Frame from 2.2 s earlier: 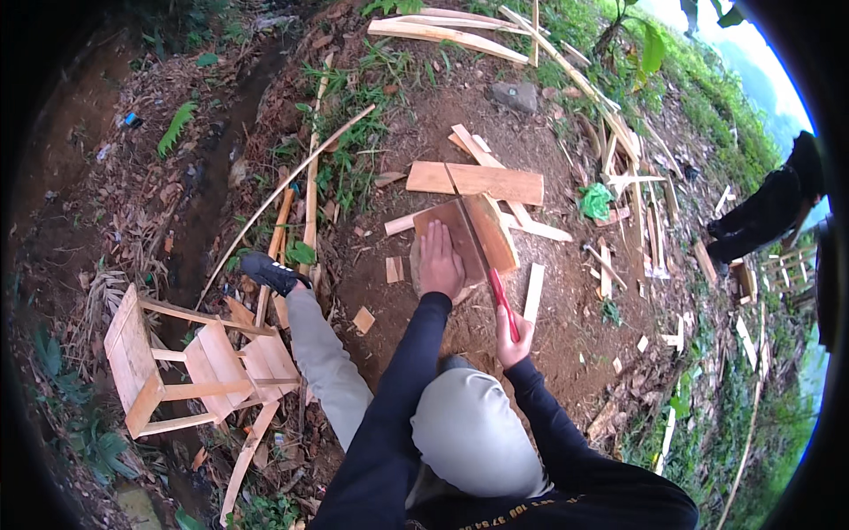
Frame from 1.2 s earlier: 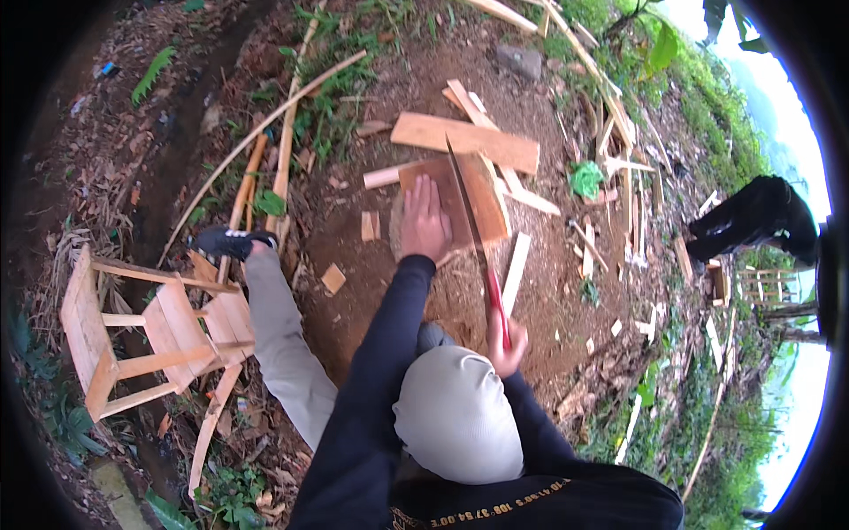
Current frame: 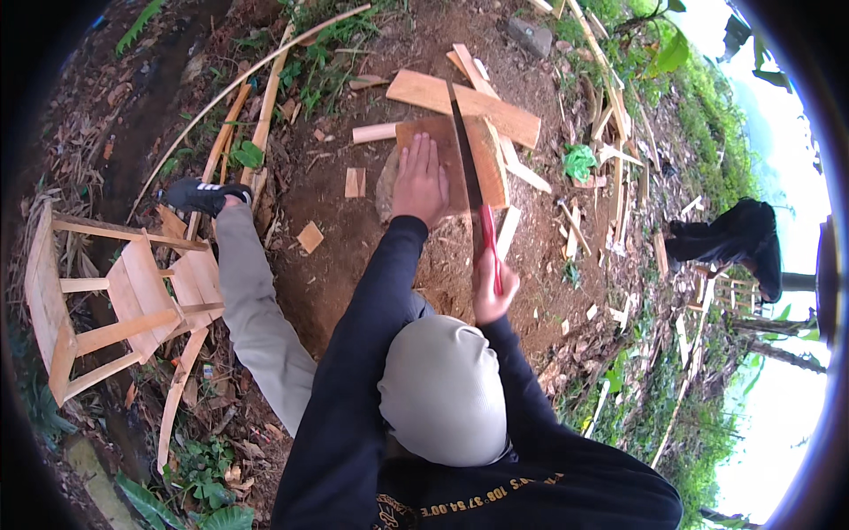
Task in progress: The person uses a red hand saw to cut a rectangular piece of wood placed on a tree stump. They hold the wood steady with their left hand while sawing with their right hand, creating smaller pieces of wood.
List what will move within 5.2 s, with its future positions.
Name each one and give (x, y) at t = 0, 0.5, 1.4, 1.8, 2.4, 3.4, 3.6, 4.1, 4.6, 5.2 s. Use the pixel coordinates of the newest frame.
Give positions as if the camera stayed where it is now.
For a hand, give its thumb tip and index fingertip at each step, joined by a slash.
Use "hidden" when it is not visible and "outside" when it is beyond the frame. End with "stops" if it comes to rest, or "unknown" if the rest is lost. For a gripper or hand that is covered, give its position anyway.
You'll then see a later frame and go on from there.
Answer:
red-handled hand saw: (476, 196) (479, 230) (473, 227) (476, 215) (484, 218) (476, 218) (466, 212) (468, 215) stops
right hand: (488, 264)/(477, 282) (488, 290)/(477, 286) (479, 292)/(472, 282) (461, 293)/(473, 299) (497, 294)/(489, 291) (464, 293)/(476, 311) (462, 287)/(467, 299) (461, 294)/(470, 308) (471, 303)/(480, 318) (471, 292)/(477, 305)

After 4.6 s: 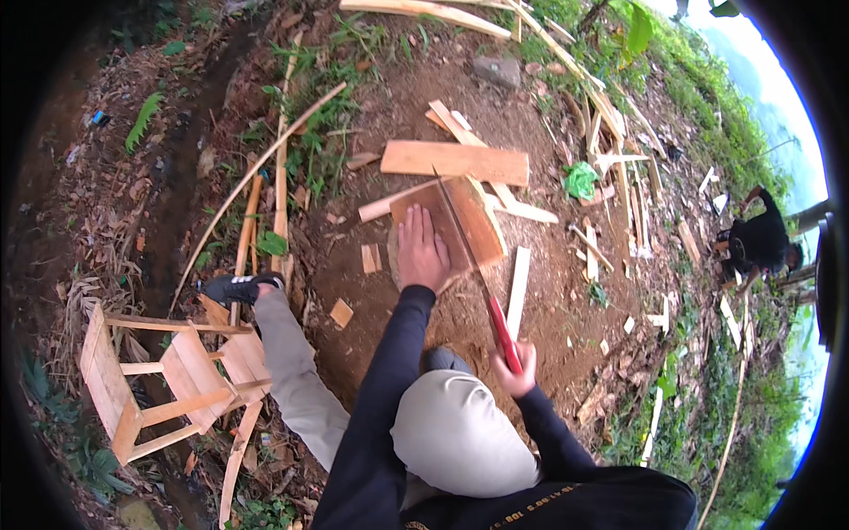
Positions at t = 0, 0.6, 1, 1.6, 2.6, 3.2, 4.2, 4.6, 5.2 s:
red-handled hand saw: (479, 272) (478, 269) (483, 288) (470, 237) (472, 255) (484, 286) (503, 250) (590, 265) (592, 277)
short wide reddish-brown wood board: (450, 227) (448, 227) (450, 227) (452, 225) (450, 230) (451, 229) (440, 230) (458, 202) (406, 160)
left hand: (437, 234)/(424, 208) (436, 236)/(424, 211) (436, 233)/(422, 206) (437, 238)/(425, 212) (439, 235)/(427, 210) (436, 235)/(422, 208) (410, 224)/(388, 216) (431, 167)/(418, 164) (396, 155)/(389, 152)
right hand: (491, 349)/(502, 361) (488, 339)/(496, 350) (492, 357)/(501, 367) (484, 313)/(490, 321) (489, 333)/(495, 343) (491, 355)/(497, 359) (534, 298)/(534, 311) (599, 318)/(599, 331) (599, 332)/(600, 340)

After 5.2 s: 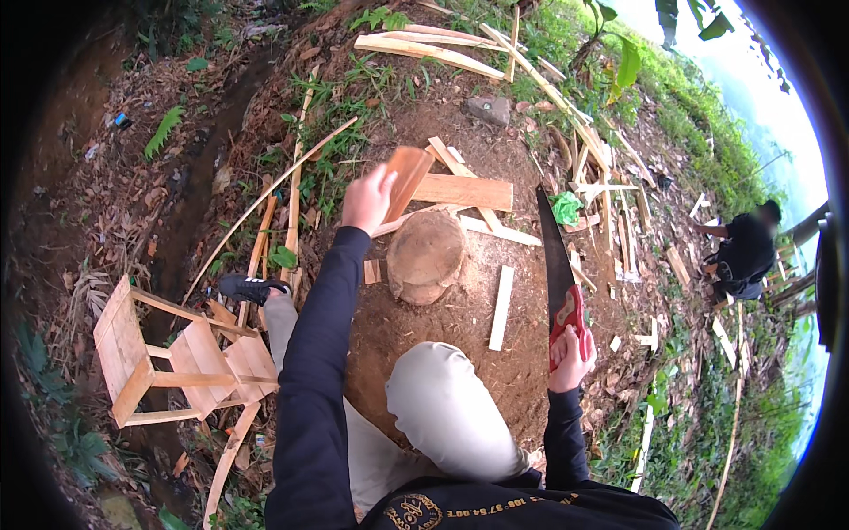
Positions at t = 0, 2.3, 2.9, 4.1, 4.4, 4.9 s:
red-handled hand saw: (561, 278) (460, 258) (463, 255) (472, 276) (475, 286) (465, 240)
short wide reddish-brown wood board: (402, 180) (444, 235) (444, 237) (445, 237) (449, 245) (447, 239)
left hand: (393, 175)/(388, 173) (442, 252)/(427, 224) (440, 242)/(431, 218) stops
right hand: (570, 328)/(571, 335) (472, 321)/(473, 323) (474, 314)/(472, 317) (480, 322)/(477, 318) (484, 331)/(478, 325) (479, 299)/(479, 308)

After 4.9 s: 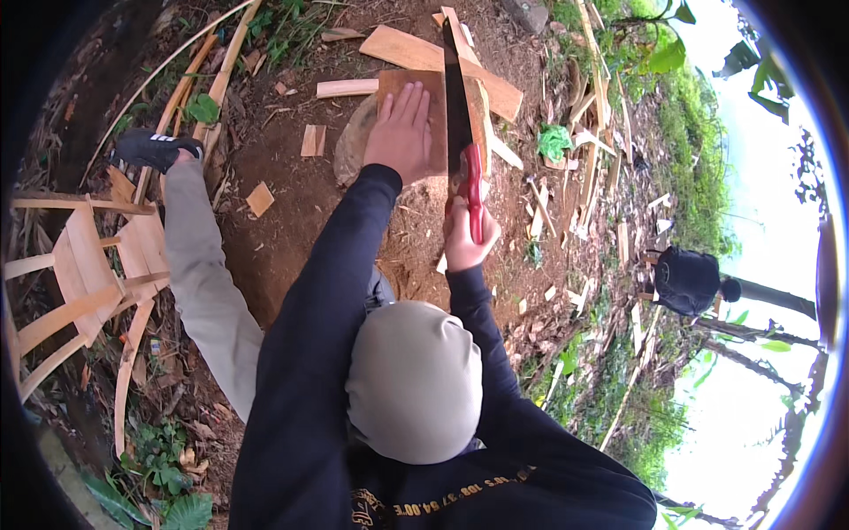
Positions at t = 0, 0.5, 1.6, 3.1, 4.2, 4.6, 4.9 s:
red-handled hand saw: (462, 135) (460, 197) (458, 136) (443, 144) (438, 148) (440, 171) (442, 168)
left hand: (421, 125)/(418, 91) (424, 126)/(419, 92) (423, 121)/(421, 87) (419, 127)/(418, 92) (410, 126)/(410, 92) (404, 115)/(407, 89) (409, 115)/(412, 93)
right hand: (456, 217)/(450, 227) (455, 251)/(448, 253) (460, 216)/(454, 221) (439, 212)/(437, 212) (432, 223)/(428, 234) (428, 247)/(425, 255) (430, 246)/(428, 247)

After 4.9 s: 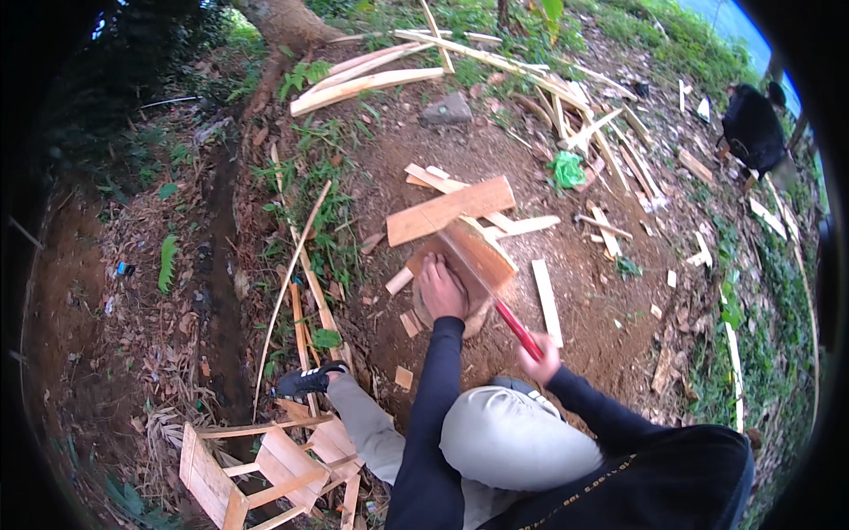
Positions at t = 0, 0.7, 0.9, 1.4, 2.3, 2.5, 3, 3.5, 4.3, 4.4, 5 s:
red-handled hand saw: (488, 291) (483, 284) (481, 267) (488, 287) (486, 267) (502, 295) (483, 266) (497, 284) (503, 286) (488, 259) (503, 289)
right hand: (516, 344)/(517, 345) (517, 338)/(518, 346) (514, 327)/(518, 325) (526, 335)/(523, 336) (517, 319)/(516, 320) (529, 345)/(526, 344) (519, 317)/(518, 321) (534, 327)/(533, 327) (532, 331)/(532, 334) (524, 313)/(528, 316) (532, 333)/(532, 339)

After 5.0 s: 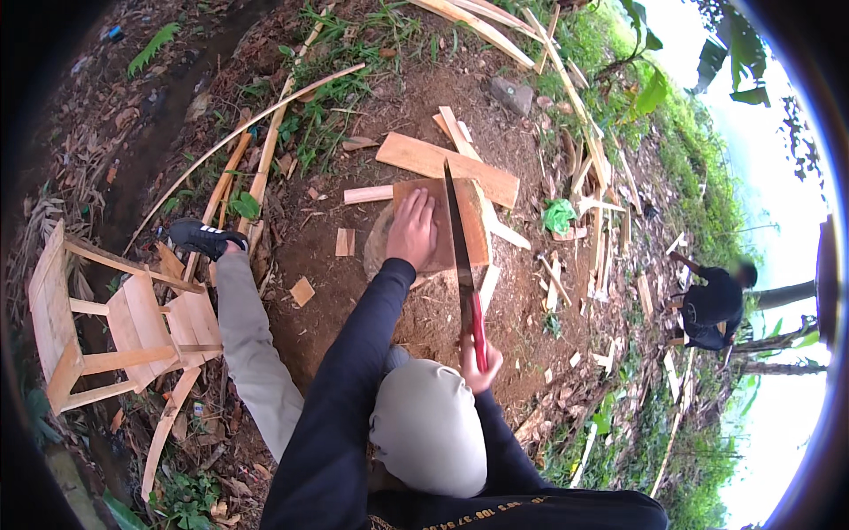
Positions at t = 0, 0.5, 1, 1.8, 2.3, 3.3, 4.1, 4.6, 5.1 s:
red-handled hand saw: (464, 269) (464, 245) (511, 257) (545, 290) (558, 291) (457, 245) (450, 256) stops
short wide reddish-brown wood board: (440, 225) (446, 226) (444, 226) (464, 172) (447, 144) (429, 220) stops
left hand: (430, 215)/(429, 191) (438, 224)/(439, 201) (445, 233)/(433, 200) (464, 130)/(447, 118) (435, 151)/(428, 142) (423, 221)/(406, 191) stops
right hand: (466, 325)/(461, 330) (465, 308)/(461, 312) (502, 310)/(495, 317) (526, 335)/(527, 347) (553, 345)/(545, 353) (455, 303)/(454, 309) (453, 312)/(452, 324) (453, 321)/(451, 326) (451, 327)/(449, 324)

